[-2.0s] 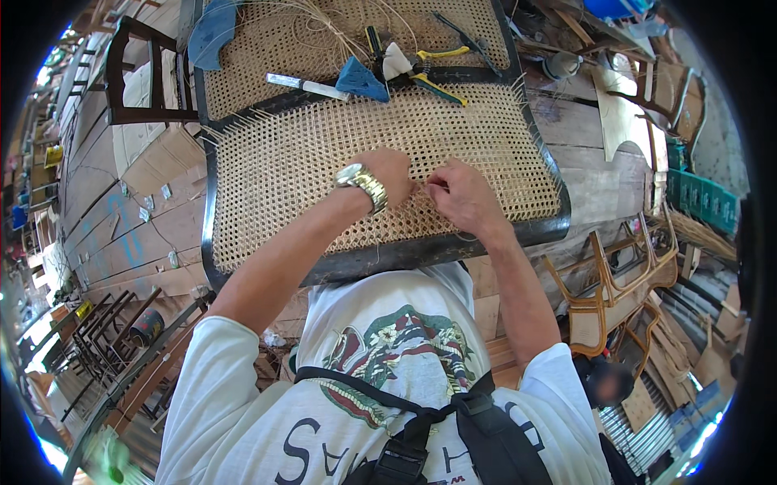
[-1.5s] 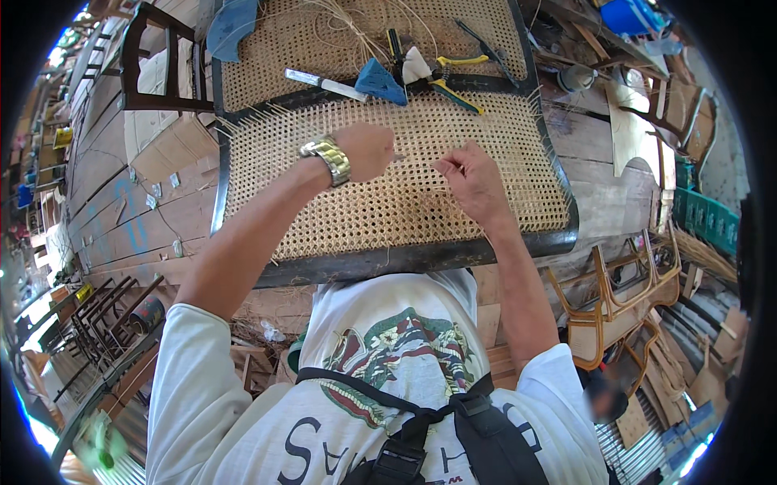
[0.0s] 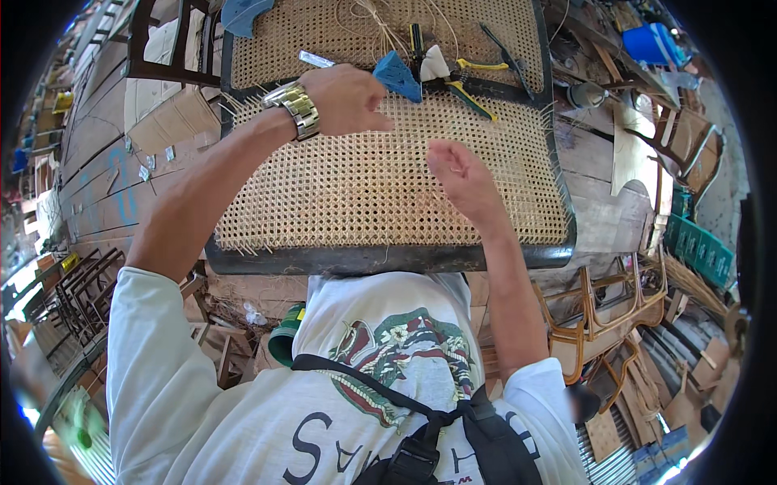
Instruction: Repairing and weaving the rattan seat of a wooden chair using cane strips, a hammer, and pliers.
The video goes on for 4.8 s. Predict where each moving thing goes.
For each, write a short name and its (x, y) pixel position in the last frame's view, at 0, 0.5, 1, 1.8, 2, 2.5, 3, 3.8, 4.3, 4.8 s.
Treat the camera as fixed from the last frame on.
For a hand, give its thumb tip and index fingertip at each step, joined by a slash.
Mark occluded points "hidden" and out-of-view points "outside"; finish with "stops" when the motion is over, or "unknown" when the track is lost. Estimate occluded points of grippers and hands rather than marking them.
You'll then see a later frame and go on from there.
small pointed metal tool: hidden (415, 178) (415, 183) (329, 96) (306, 76) (430, 163) (383, 121) (417, 158) (374, 119) hidden
thin rattan cane strand: hidden (435, 184) (437, 196) (439, 199) (440, 200) (442, 202) (439, 199) (435, 195) (445, 187) (463, 174)
left hand: (390, 126)/(357, 114) (399, 170)/(393, 166) (408, 175)/(398, 176) (364, 113)/(338, 115) (324, 95)/(289, 98) (424, 176)/(413, 160) (379, 138)/(362, 134) (412, 166)/(399, 159) (383, 135)/(351, 122) (427, 157)/(398, 115)
right hand: (430, 156)/(431, 156) (440, 179)/(447, 183) (436, 181)/(442, 184) (439, 191)/(443, 182) (491, 240)/(472, 238) (459, 196)/(454, 201) (446, 200)/(462, 198) (447, 202)/(448, 193) (430, 173)/(435, 165) (544, 174)/(532, 160)

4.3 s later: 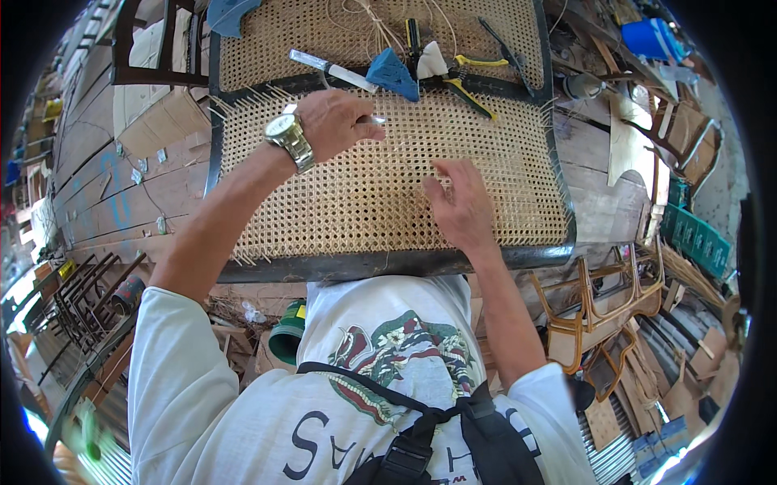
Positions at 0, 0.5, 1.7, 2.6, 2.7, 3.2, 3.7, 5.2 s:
small pointed metal tool: (375, 120) hidden hidden (400, 165) (404, 165) (403, 167) hidden hidden
thin rattan cane strand: (449, 193) (470, 187) hidden (415, 170) (419, 167) (412, 173) hidden hidden
left hand: (385, 137)/(351, 124) (430, 160)/(399, 115) (409, 165)/(401, 161) (387, 158)/(379, 155) (389, 157)/(382, 153) (400, 162)/(382, 163) (360, 110)/(331, 99) (378, 126)/(354, 119)
right hand: (433, 177)/(438, 168) (553, 189)/(541, 175) (448, 175)/(450, 177) (424, 162)/(435, 163) (425, 162)/(437, 165) (416, 167)/(429, 171) (414, 158)/(423, 150) (416, 172)/(423, 167)

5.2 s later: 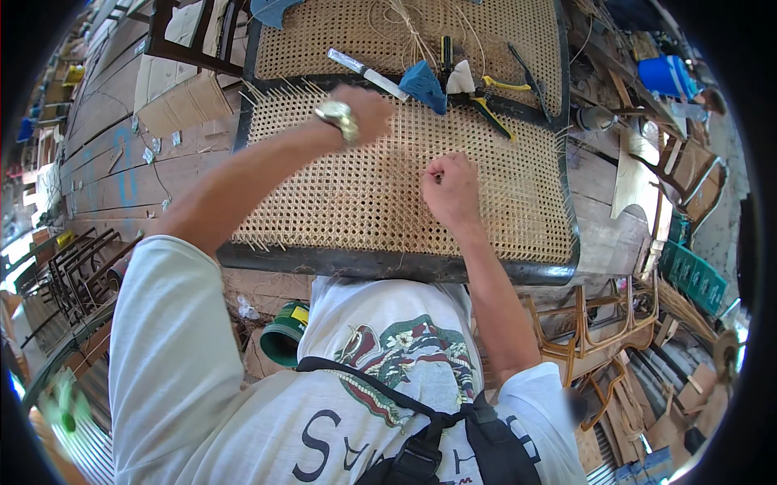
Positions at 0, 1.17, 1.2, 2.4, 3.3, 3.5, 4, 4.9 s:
small off-white cloth wad: (460, 79) (460, 79) (460, 79) (460, 79) (446, 113) (456, 106) (402, 155) outside
small pointed metal tool: hidden (377, 96) (368, 93) (365, 94) (361, 45) (358, 44) (378, 37) (371, 67)
left hand: (397, 132)/(375, 123) (383, 126)/(360, 113) (369, 117)/(347, 100) (356, 107)/(345, 102) (353, 66)/(332, 56) (351, 65)/(332, 53) (367, 54)/(362, 36) (385, 101)/(378, 103)
right hand: (430, 180)/(437, 175) (424, 195)/(449, 173) (420, 194)/(446, 164) (458, 117)/(458, 93) (444, 124)/(453, 100) (458, 113)/(459, 100) (413, 157)/(407, 146) unknown

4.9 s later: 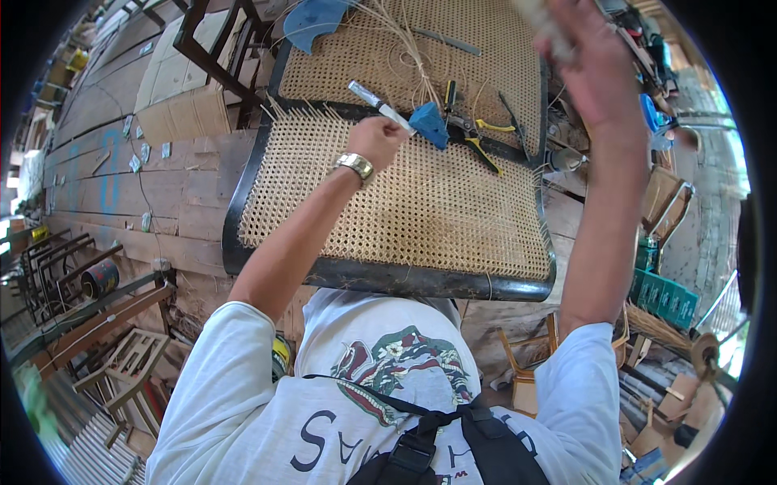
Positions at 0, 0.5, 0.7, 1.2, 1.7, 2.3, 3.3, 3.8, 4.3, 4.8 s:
small off-white cloth wad: (543, 24) (423, 184) (414, 183) (460, 14) (463, 163) hidden (476, 165) stops
small pointed metal tool: (422, 101) (421, 117) (429, 134) (341, 138) (346, 156) (376, 172) hidden hidden hidden (410, 183)
thin rattan cane strand: hidden hidden hidden hidden (388, 143) (448, 147) hidden hidden hidden (420, 191)
left hand: (405, 134)/(397, 136) (444, 129)/(437, 122) (444, 144)/(439, 136) (378, 134)/(365, 132) (353, 158)/(343, 166) (370, 174)/(369, 177) (407, 178)/(401, 176) (413, 191)/(403, 186) (410, 181)/(393, 175) (405, 174)/(391, 176)
right hand: (560, 11)/outside (419, 192)/(416, 184) (411, 183)/(413, 178) (465, 27)/(459, 23) (461, 160)/(465, 154) (455, 144)/(451, 150) (457, 196)/(455, 197) (452, 203)/(449, 205) (433, 180)/(438, 178) (424, 192)/(430, 197)

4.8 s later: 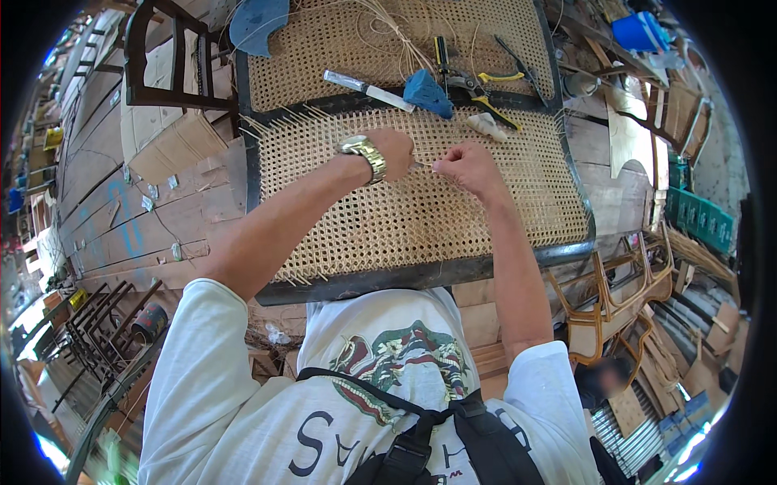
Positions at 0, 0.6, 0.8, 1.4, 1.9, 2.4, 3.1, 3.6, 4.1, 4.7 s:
small pointed metal tool: (419, 165) (420, 164) (420, 164) (412, 166) (405, 168) (406, 163) (407, 155) hidden hidden (399, 148)
thin rattan cane strand: (432, 170) (434, 171) (435, 171) (437, 172) (429, 172) (427, 166) (423, 158) hidden hidden (418, 155)
left hand: (411, 157)/(397, 161) (416, 164)/(407, 163) (415, 162)/(400, 161) (411, 169)/(404, 166) (418, 162)/(400, 174) (409, 160)/(387, 159) (396, 154)/(385, 155) (408, 156)/(401, 153) (399, 146)/(373, 144) (399, 148)/(382, 151)
right hand: (437, 170)/(445, 172) (440, 167)/(445, 167) (431, 176)/(437, 175) (451, 166)/(454, 170) (437, 171)/(442, 171) (434, 168)/(439, 165) (432, 154)/(441, 158) (432, 160)/(440, 162) (428, 167)/(432, 164) (419, 148)/(423, 154)

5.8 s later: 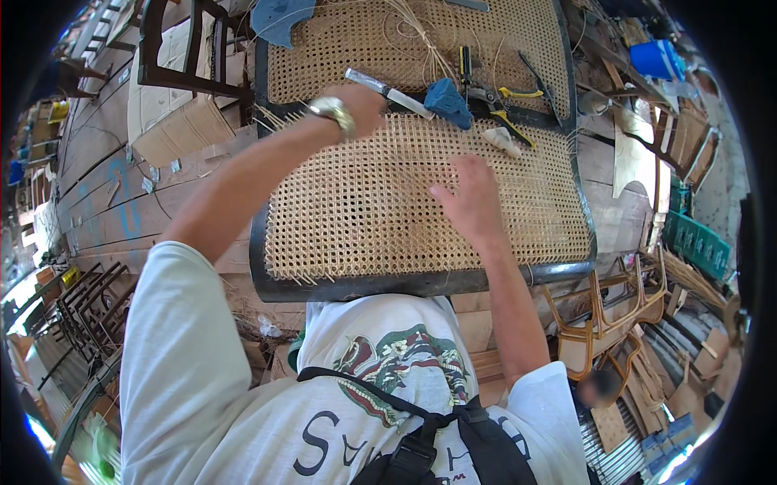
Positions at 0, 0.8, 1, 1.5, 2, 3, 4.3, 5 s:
small pointed metal tool: hidden (419, 139) (420, 142) (359, 97) hidden hidden hidden hidden
thin rattan cane strand: hidden (462, 185) (464, 188) (455, 195) (385, 104) hidden hidden hidden
left hand: (386, 122)/(366, 112) (420, 158)/(394, 145) (422, 163)/(395, 145) (361, 111)/(340, 103) (351, 76)/(316, 83) (401, 164)/(397, 160) (390, 112)/(378, 116) (399, 151)/(385, 153)
right hand: (435, 190)/(451, 171) (452, 194)/(455, 183) (454, 191)/(457, 186) (453, 195)/(455, 190) (412, 120)/(402, 120) (437, 158)/(441, 164) (439, 130)/(440, 131) (424, 154)/(430, 158)

